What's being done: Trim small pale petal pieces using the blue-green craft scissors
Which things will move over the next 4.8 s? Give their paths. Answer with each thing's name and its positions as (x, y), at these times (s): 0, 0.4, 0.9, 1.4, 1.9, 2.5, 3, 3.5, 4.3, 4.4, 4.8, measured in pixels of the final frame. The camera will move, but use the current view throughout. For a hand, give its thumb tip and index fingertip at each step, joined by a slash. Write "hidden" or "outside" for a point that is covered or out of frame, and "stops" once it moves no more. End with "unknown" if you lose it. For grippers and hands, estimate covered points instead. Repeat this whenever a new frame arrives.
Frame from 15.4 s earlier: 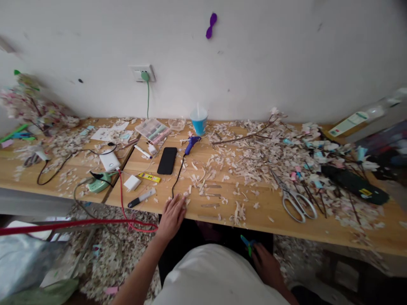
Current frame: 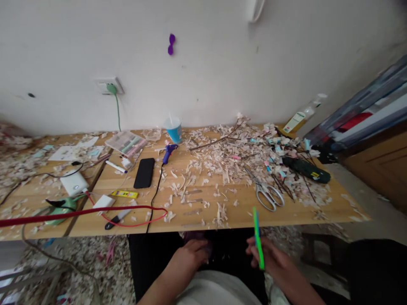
blue-green craft scissors: (258, 238) (225, 246) (216, 234) (215, 228) (214, 230) (213, 229) (214, 230) stops
small pale petal piece: hidden (198, 228) (198, 222) (200, 218) stops
left hand: (210, 260)/(213, 266) (199, 223)/(196, 225) (202, 219)/(200, 218) (205, 217)/(205, 221) (208, 222)/(207, 227) (206, 220)/(205, 222) (208, 222)/(208, 229) (210, 223)/(207, 224) (210, 223)/(210, 225) (210, 223)/(210, 226) (209, 226)/(206, 229)
right hand: (253, 246)/(248, 242) (227, 260)/(223, 247) (222, 251)/(219, 237) (222, 244)/(220, 236) (221, 245)/(218, 237) (220, 244)/(218, 237) (220, 245)/(218, 240) (217, 248)/(215, 242) (217, 248)/(213, 239) (217, 247)/(213, 239) (219, 247)/(216, 245)

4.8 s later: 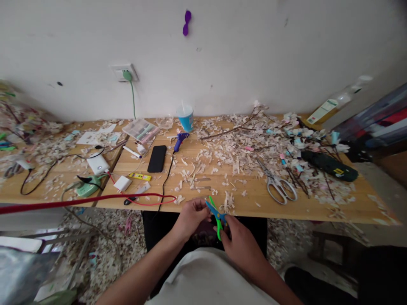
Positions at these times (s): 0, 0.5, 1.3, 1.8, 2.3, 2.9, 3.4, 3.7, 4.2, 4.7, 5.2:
blue-green craft scissors: (218, 216) (219, 216) (217, 216) (217, 216) (217, 218) (218, 224) (218, 224) (217, 223) (217, 223) (216, 223) (216, 219)
small pale petal piece: (208, 202) (208, 203) (208, 206) (207, 204) (207, 206) (207, 211) (208, 214) (206, 211) (203, 213) (203, 210) (204, 208)
left hand: (216, 209)/(213, 212) (217, 217)/(216, 213) (211, 208)/(211, 212) (214, 207)/(210, 210) (212, 210)/(210, 213) (214, 222)/(211, 220) (214, 217)/(212, 217) (206, 218)/(211, 217) (208, 216)/(207, 216) (210, 218)/(208, 219) (209, 210)/(209, 212)
right hand: (224, 230)/(221, 228) (225, 232)/(223, 227) (224, 232)/(222, 226) (223, 230)/(220, 226) (221, 232)/(220, 229) (225, 239)/(223, 237) (223, 238)/(223, 235) (224, 235)/(224, 235) (226, 235)/(224, 234) (224, 236)/(221, 233) (225, 232)/(220, 228)

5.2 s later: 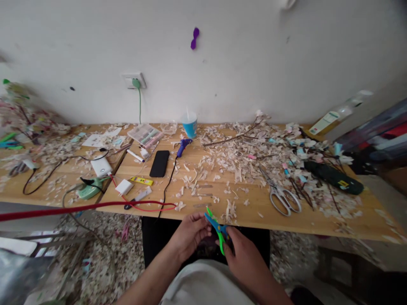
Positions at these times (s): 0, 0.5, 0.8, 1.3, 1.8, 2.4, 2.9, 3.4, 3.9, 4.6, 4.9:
blue-green craft scissors: (218, 229) (218, 228) (218, 233) (221, 232) (220, 231) (220, 232) (218, 230) (218, 227) (220, 229) (227, 228) (222, 233)
left hand: (212, 219)/(211, 221) (216, 223)/(212, 224) (211, 230)/(211, 229) (214, 220)/(213, 221) (216, 221)/(213, 218) (216, 220)/(212, 219) (213, 216)/(210, 217) (214, 216)/(211, 220) (211, 223)/(215, 221) (214, 215)/(213, 215) (216, 221)/(214, 217)
right hand: (227, 243)/(222, 238) (225, 244)/(223, 241) (224, 248)/(221, 248) (224, 246)/(223, 246) (221, 246)/(222, 244) (223, 246)/(220, 242) (223, 243)/(219, 239) (224, 241)/(221, 237) (228, 243)/(226, 238) (230, 242)/(231, 241) (227, 247)/(228, 244)

